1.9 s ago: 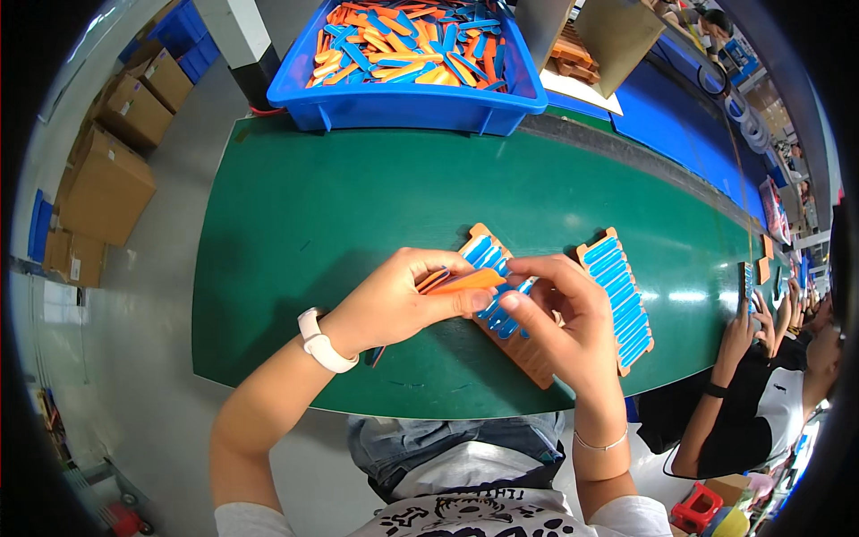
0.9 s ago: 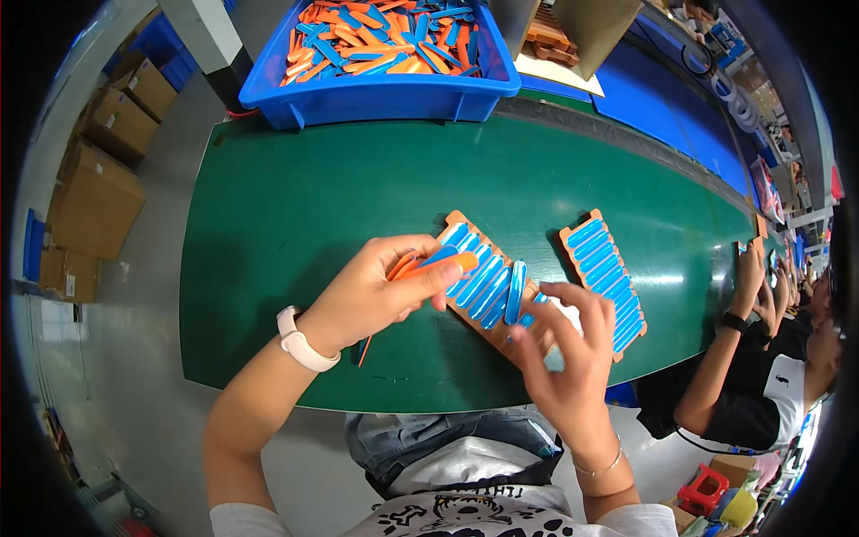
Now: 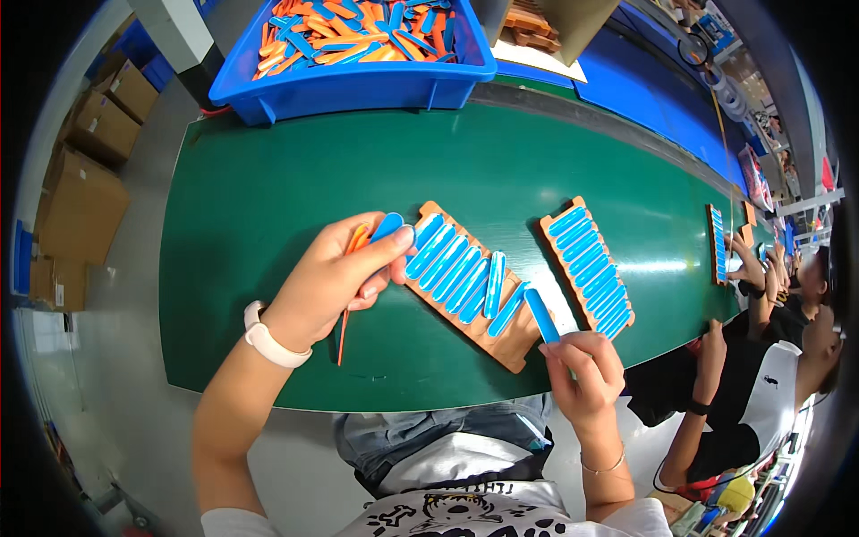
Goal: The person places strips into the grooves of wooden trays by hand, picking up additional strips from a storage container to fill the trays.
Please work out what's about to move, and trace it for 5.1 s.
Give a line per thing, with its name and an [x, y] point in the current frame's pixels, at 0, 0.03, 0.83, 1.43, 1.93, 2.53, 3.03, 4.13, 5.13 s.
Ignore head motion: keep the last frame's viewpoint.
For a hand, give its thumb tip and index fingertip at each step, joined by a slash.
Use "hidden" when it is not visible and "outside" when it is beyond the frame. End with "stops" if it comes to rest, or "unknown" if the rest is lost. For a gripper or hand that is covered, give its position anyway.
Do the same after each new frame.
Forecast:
bunch of blue and orange strips: [362, 248] [363, 244] [369, 243] [369, 244] [370, 244] [373, 241] [369, 241] [324, 227] [320, 208]
blue and orange strip: [495, 283] [495, 283] [495, 283] [495, 283] [496, 285] [503, 305] stops
blue and orange strip: [542, 317] [547, 317] [527, 325] [510, 326] [510, 326] [510, 326] [510, 326] [510, 326] hidden
left hand: [412, 233]/[405, 255] [409, 230]/[403, 252] [410, 228]/[398, 248] [409, 233]/[394, 254] [413, 236]/[401, 257] [414, 232]/[400, 256] [411, 234]/[399, 255] [318, 175]/[342, 182] [331, 169]/[344, 184]
right hand: [549, 346]/[559, 342] [550, 348]/[560, 345] [541, 306]/[545, 294] [518, 308]/[539, 267] [505, 296]/[521, 250] [507, 311]/[531, 253] [521, 310]/[547, 249] [368, 348]/[382, 276] [517, 344]/[565, 287]

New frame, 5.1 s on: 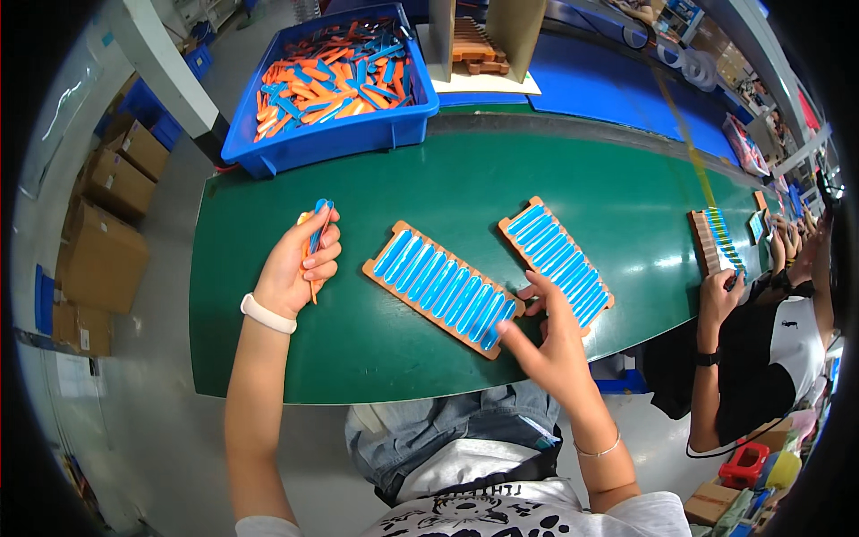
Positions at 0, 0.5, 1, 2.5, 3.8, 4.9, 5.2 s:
grooved wooden tray: [443, 289] [488, 297] [577, 259] [611, 225] stops
grooved wooden tray: hidden hidden hidden [644, 123] [628, 126] [480, 281] [480, 281]
bunch of blue and orange strips: [315, 239] [309, 237] [307, 237] [397, 217] [403, 201] [368, 233] [388, 258]
blue and orange strip: hidden hidden hidden hidden hidden [444, 233] [425, 258]
left hand: [321, 208]/[332, 218] [315, 209]/[328, 214] [311, 206]/[327, 202] [391, 189]/[412, 178] [419, 188]/[422, 188] [384, 225]/[394, 239] [418, 253]/[402, 274]
right hand: [493, 336]/[531, 279] [513, 370]/[571, 308] [584, 325]/[632, 298] [443, 210]/[454, 207] [619, 150]/[640, 131] [454, 207]/[450, 214] [434, 231]/[428, 231]

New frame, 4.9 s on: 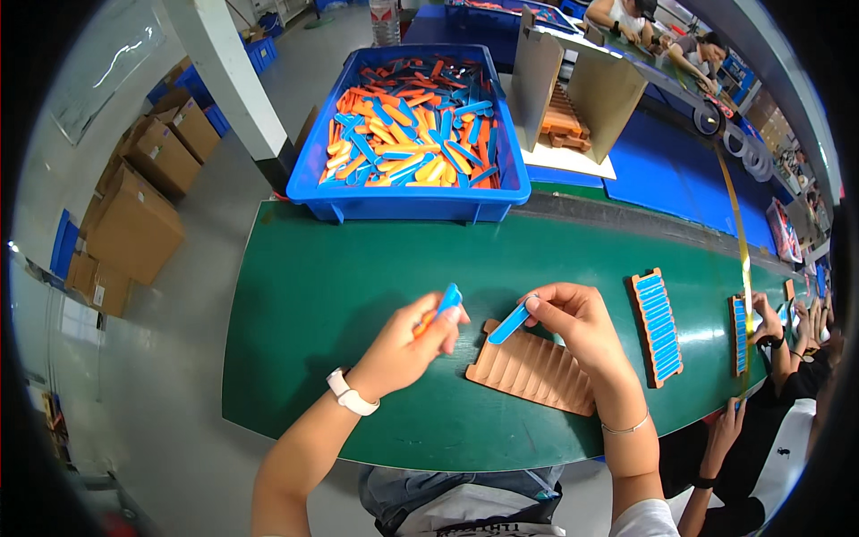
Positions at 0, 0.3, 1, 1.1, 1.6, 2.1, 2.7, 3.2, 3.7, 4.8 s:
bunch of blue and orange strips: [438, 313] [453, 342] [443, 330] [451, 335] [435, 319] [454, 361] [450, 342] [417, 315] [421, 315] [444, 346]
blue and orange strip: [510, 324] [488, 345] stops
blue and orange strip: hidden hidden [478, 333] [488, 335] [501, 358] [506, 352] stops
blue and orange strip: hidden hidden hidden hidden [455, 311] [534, 329] [524, 343] [515, 355] stops
blue and orange strip: hidden hidden hidden hidden hidden hidden [500, 343] [546, 311] [537, 345] [528, 364]
blue and orange strip: hidden hidden hidden hidden hidden hidden [474, 333] [440, 302] [443, 304] [502, 342]
left hand: [457, 311]/[462, 323] [485, 345]/[463, 358] [475, 338]/[461, 346] [480, 342]/[468, 348] [454, 310]/[455, 335] [472, 344]/[480, 367] [484, 347]/[477, 349] [448, 307]/[449, 322] [450, 309]/[450, 324] [484, 359]/[472, 363]
right hand: [526, 302]/[519, 305] [503, 324]/[494, 318] [496, 335]/[499, 309] [494, 337]/[491, 317] [508, 347]/[515, 315] [548, 310]/[545, 311] [493, 357]/[491, 340] [550, 314]/[533, 300] [536, 349]/[538, 333] [495, 360]/[489, 350]

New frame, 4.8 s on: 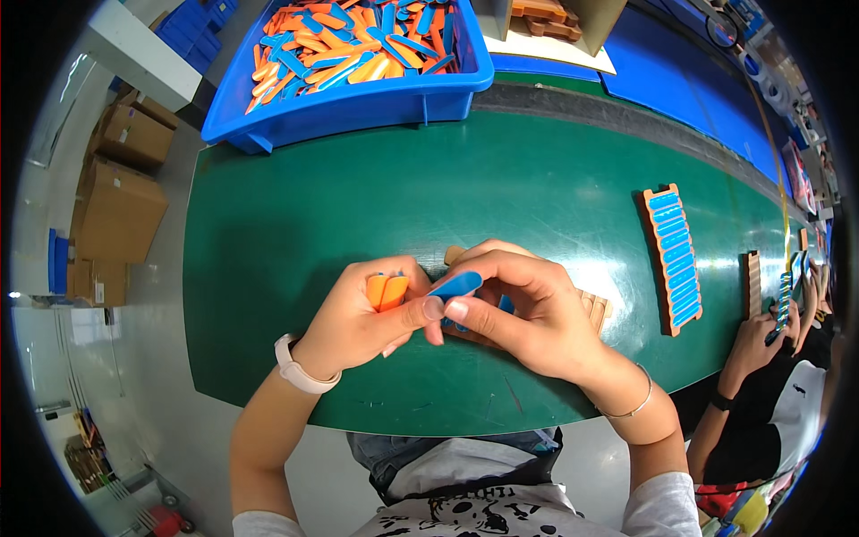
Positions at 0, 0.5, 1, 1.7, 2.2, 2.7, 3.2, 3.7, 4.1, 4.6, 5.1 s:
bunch of blue and orange strips: [387, 291] [368, 272] [374, 276] [390, 268] [384, 294] [374, 273] [384, 301] [373, 288] [372, 287] [388, 309] [381, 291]
blue and orange strip: [490, 293] [490, 293] [473, 297] [487, 302] stops
blue and orange strip: [456, 286] [537, 283] [517, 315] stops
blue and orange strip: hidden hidden hidden [416, 260] [491, 276] [532, 317] stops
blue and orange strip: hidden hidden hidden hidden hidden [388, 278] [486, 310] [559, 302] [545, 328] [550, 326] [554, 324]
blue and orange strip: hidden hidden hidden hidden hidden hidden hidden hidden hidden [446, 337] [493, 298]
left hand: [439, 307]/[428, 310] [375, 256]/[414, 232] [393, 251]/[411, 217] [409, 271]/[400, 300] [410, 313]/[427, 294] [396, 280]/[402, 203] [432, 294]/[452, 265] [375, 252]/[421, 237] [363, 228]/[416, 261] [441, 328]/[441, 300] [419, 273]/[433, 292]
right hand: [451, 309]/[446, 294] [540, 282]/[547, 258] [493, 289]/[503, 250] [496, 289]/[512, 253] [497, 278]/[502, 256] [541, 309]/[550, 279] [509, 318]/[504, 304] [558, 300]/[568, 279] [549, 322]/[578, 270] [468, 357]/[458, 324] [522, 317]/[522, 294]

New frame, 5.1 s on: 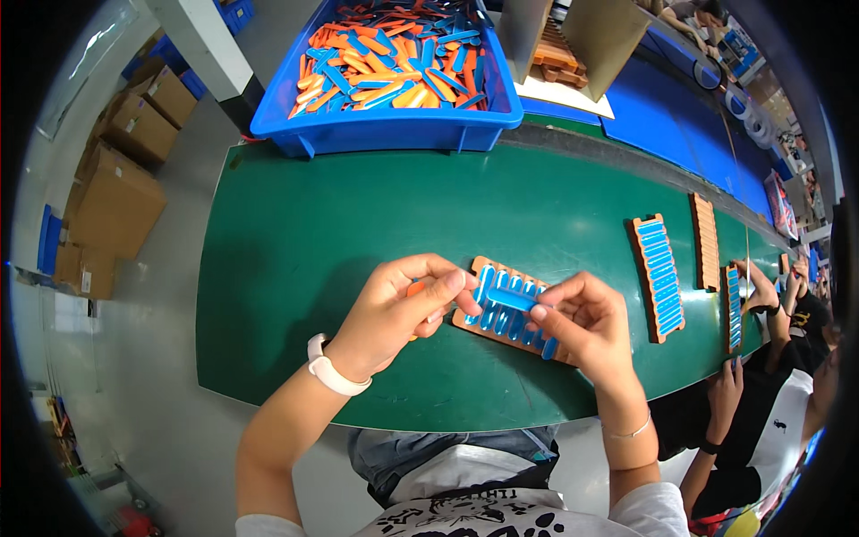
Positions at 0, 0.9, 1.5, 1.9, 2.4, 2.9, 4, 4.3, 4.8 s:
blue and orange strip: [513, 299] [565, 320] hidden hidden hidden hidden hidden hidden hidden
blue and orange strip: hidden [406, 288] [555, 380] [606, 354] [580, 325] [582, 326] [562, 369] stops
left hand: [455, 272]/[464, 290] [341, 202]/[412, 191] [466, 411]/[536, 280] [573, 438]/[570, 339] [561, 404]/[548, 335] [553, 394]/[543, 336] [564, 373]/[565, 331] [563, 373]/[571, 330] [550, 388]/[574, 335]
right hand: [537, 315]/[537, 296] [571, 308]/[572, 285] [543, 385]/[552, 360] [587, 349]/[595, 328] [573, 320]/[584, 296] [573, 321]/[580, 298] [703, 262]/[709, 255] [696, 260]/[705, 250] [687, 259]/[696, 250]

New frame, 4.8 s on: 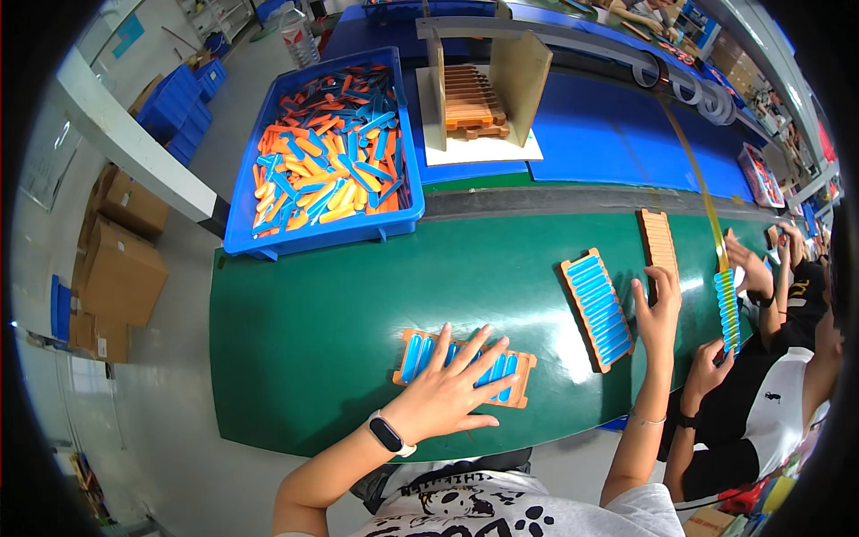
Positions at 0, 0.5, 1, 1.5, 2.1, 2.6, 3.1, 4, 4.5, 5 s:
grooved wooden tray: [464, 368] [464, 369] [455, 384] stops
grooved wooden tray: [659, 251] [657, 254] [544, 316] [475, 323] stops
bunch of blue and orange strips: hidden hidden hidden hidden hidden hidden [324, 128] [297, 103] [319, 291] [310, 404]
blue and orange strip: hidden hidden hidden hidden hidden hidden hidden hidden [373, 315] [430, 456]
left hand: [496, 424]/[513, 378] [501, 412]/[530, 359] [485, 423]/[526, 382] [379, 288]/[371, 251] [359, 131]/[305, 137] [372, 151]/[324, 131] [338, 123]/[333, 123] [328, 84]/[318, 91] [287, 208]/[295, 228] [314, 383]/[312, 391]
right hand: [640, 282]/[650, 270] [649, 273]/[679, 252] [553, 360]/[583, 295] [489, 361]/[501, 303] [499, 327]/[507, 302] [503, 322]/[507, 302] [502, 320]/[507, 302] [503, 320]/[507, 301] [480, 345]/[481, 324] [454, 459]/[414, 442]

